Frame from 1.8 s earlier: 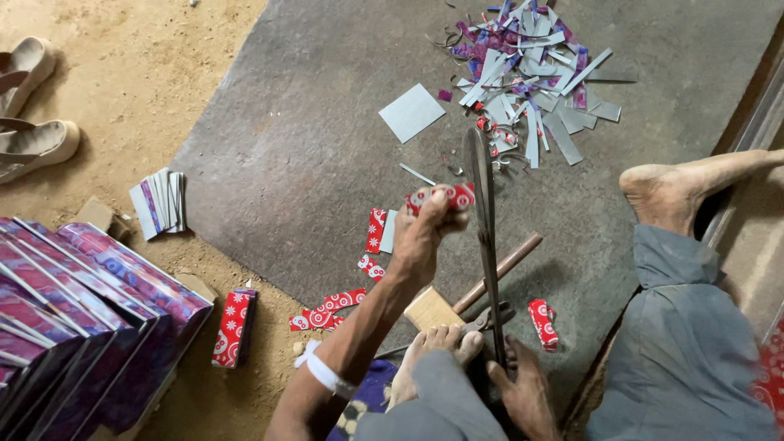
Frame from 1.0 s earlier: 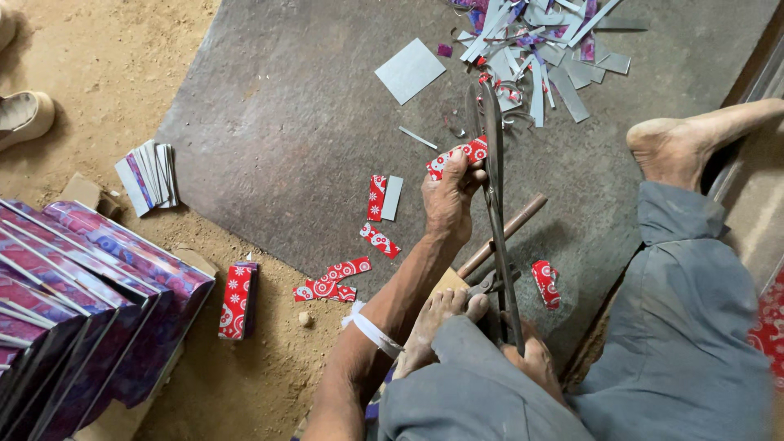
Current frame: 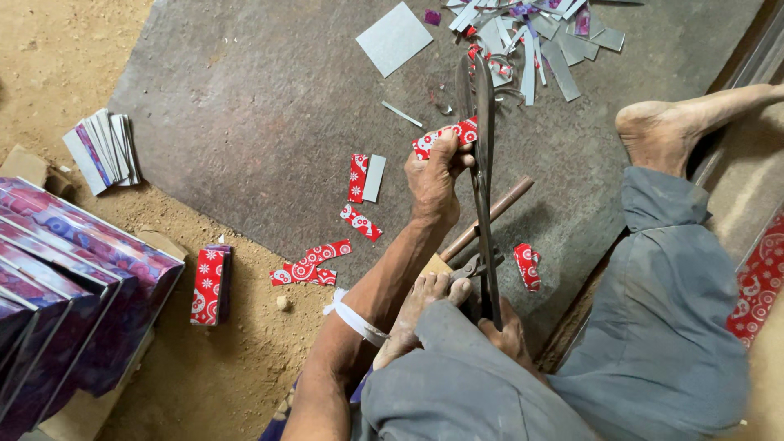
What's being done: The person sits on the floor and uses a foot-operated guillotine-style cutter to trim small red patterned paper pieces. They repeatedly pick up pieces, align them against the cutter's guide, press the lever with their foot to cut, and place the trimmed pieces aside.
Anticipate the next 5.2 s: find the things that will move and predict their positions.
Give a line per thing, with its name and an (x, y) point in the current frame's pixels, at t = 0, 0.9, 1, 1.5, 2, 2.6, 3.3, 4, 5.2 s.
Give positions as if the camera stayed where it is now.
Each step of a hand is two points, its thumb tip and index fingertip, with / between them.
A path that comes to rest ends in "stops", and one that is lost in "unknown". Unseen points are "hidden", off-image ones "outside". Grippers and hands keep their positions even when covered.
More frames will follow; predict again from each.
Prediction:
red patterned piece with rounded corners: (446, 138) (445, 151) (444, 150) (444, 134) (446, 140) (457, 122) (462, 115) (467, 113) (470, 129)
left hand: (446, 134)/(455, 136) (445, 147)/(457, 152) (445, 145)/(456, 151) (446, 130)/(455, 143) (449, 134)/(456, 147) (467, 123)/(461, 129) (455, 114)/(452, 126) (463, 109)/(461, 115) (464, 128)/(465, 140)
right hand: (485, 322)/(483, 296) (489, 335)/(487, 305) (489, 334)/(488, 301) (488, 331)/(486, 303) (492, 338)/(496, 302) (490, 334)/(491, 303) (488, 331)/(489, 294) stops

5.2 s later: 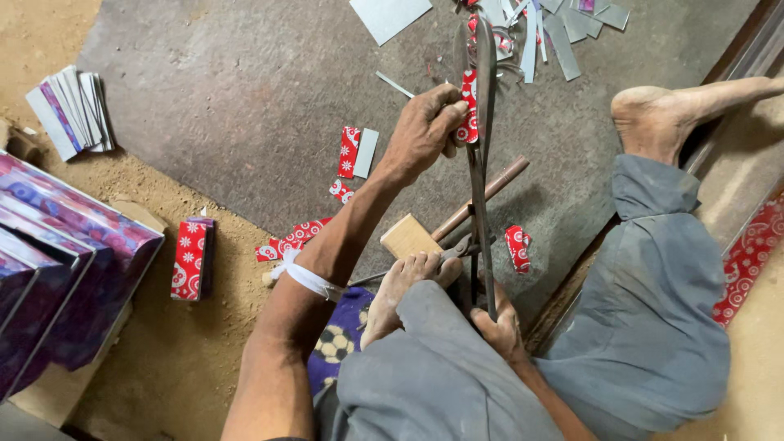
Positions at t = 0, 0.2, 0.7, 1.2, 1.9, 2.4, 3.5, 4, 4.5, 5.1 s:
red patterned piece with rounded corners: (468, 105) (468, 106) (470, 106) (472, 116) (477, 120) (477, 118) (477, 123) (478, 130) (475, 129) (469, 142)
left hand: (462, 104)/(462, 117) (463, 102)/(464, 118) (466, 82)/(462, 89) (464, 96)/(468, 103) (466, 97)/(472, 104) (464, 107)/(471, 114) (466, 101)/(474, 110) (464, 113)/(474, 120) (464, 111)/(472, 120) (460, 121)/(468, 129)
right hand: (478, 310)/(482, 272) (478, 309)/(480, 276) (480, 308)/(488, 275) (483, 316)/(489, 283) (490, 325)/(494, 295) (485, 315)/(489, 289) (483, 308)/(488, 281) (482, 310)/(487, 279) (480, 310)/(490, 276) (479, 316)/(484, 283)

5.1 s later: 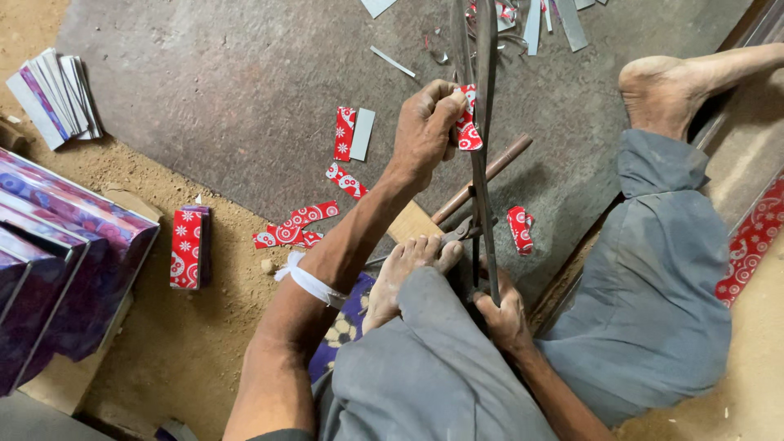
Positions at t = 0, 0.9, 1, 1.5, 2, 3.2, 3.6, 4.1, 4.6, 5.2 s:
large metal shears: (479, 162) (478, 154) (477, 154) (477, 157) (477, 157) (474, 143) (473, 137) (476, 146) stops
red patterned piece with rounded corners: (467, 118) (464, 97) (463, 102) (464, 94) (466, 88) (461, 90) (463, 89) (468, 120) (491, 261) (475, 288)
left hand: (458, 95)/(466, 104) (458, 102)/(469, 112) (459, 107)/(470, 111) (455, 101)/(455, 103) (455, 85)/(460, 79) (454, 88)/(456, 85) (454, 90)/(453, 88) (458, 105)/(451, 112) (481, 261)/(482, 252) (470, 287)/(465, 288)
right hand: (480, 297)/(484, 263) (482, 296)/(484, 263) (482, 299)/(488, 265) (479, 296)/(483, 264) (479, 291)/(481, 258) (470, 285)/(478, 245) (466, 270)/(472, 241) (469, 276)/(473, 251) (481, 262)/(470, 269) (497, 284)/(479, 283)

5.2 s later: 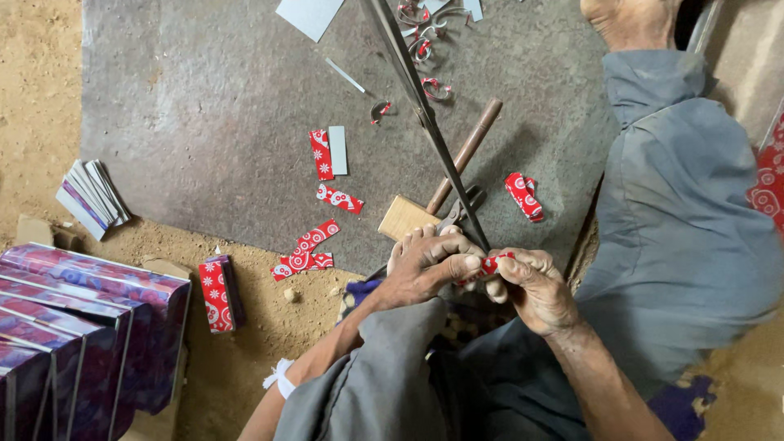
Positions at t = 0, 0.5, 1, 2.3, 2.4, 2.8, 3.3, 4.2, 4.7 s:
red patterned piece with rounded corners: (485, 267) (492, 260) (524, 199) hidden hidden hidden hidden hidden hidden
red strip with white circles: (317, 235) (317, 235) (317, 235) (320, 238) (309, 232) (407, 249) (442, 255) (445, 239) (447, 235)
red strip with white flowers: (321, 154) (321, 154) (321, 154) (321, 154) (321, 154) (321, 154) (321, 150) (374, 226) (419, 247)
left hand: (475, 268)/(474, 270) (491, 266)/(477, 254) (473, 259)/(471, 248) (316, 249)/(306, 244) (303, 243)/(297, 246) (396, 258)/(398, 248) (329, 166)/(310, 132) (362, 203)/(376, 207) (419, 236)/(434, 225)
right hand: (508, 258)/(491, 261) (500, 262)/(499, 268) (530, 193)/(538, 193) (432, 290)/(423, 260) (435, 284)/(428, 255) (424, 259)/(417, 230) (452, 265)/(449, 251) (456, 248)/(446, 232) (448, 251)/(441, 221)

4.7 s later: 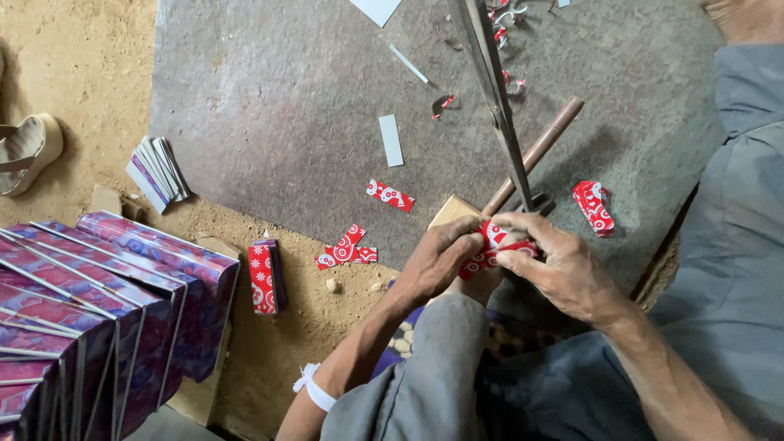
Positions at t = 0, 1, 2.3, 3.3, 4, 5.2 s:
red strip with white circles: (508, 243) (515, 251) (481, 261) (479, 251) (493, 262) (491, 250)
red strip with white flowers: (480, 255) (512, 255) (481, 267) hidden hidden hidden
red strip with white paisley: (391, 196) (391, 200) (368, 180) (467, 259) hidden hidden
left hand: (475, 239)/(490, 228) (388, 210)/(388, 183) (352, 188)/(361, 180) (461, 248)/(472, 241) (464, 245)/(476, 245) (488, 251)/(489, 217)
right hand: (504, 258)/(501, 225) (536, 250)/(531, 233) (502, 261)/(495, 244) (493, 249)/(493, 231) (497, 291)/(506, 266) (504, 285)/(497, 261)

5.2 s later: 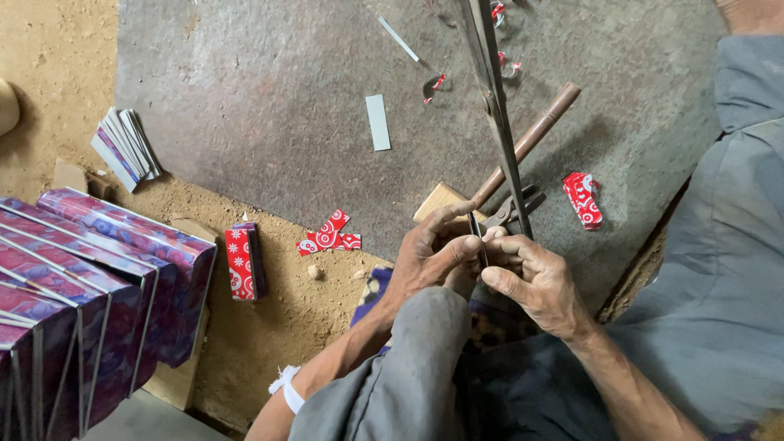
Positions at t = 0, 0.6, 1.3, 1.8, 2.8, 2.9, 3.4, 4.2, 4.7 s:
large metal shears: (496, 108) (496, 108) (496, 108) (496, 108) (496, 108) (496, 108) (496, 108) (496, 108) (510, 93)
red strip with white circles: (478, 240) (472, 246) (504, 235) (497, 231) (640, 66) (653, 58) (577, 186) (516, 207) (435, 1)
left hand: (475, 241)/(477, 205) (463, 235)/(469, 203) (489, 237)/(497, 215) (484, 230)/(496, 208) (518, 266)/(523, 242) (515, 265)/(519, 241) (520, 221)/(525, 208) (515, 206)/(527, 207) outside
right hand: (490, 275)/(484, 250) (477, 293)/(481, 252) (517, 257)/(514, 247) (500, 278)/(517, 234) (647, 79)/(651, 79) (658, 76)/(659, 78) (586, 191)/(572, 186) (556, 227)/(548, 222) (528, 236)/(534, 222)

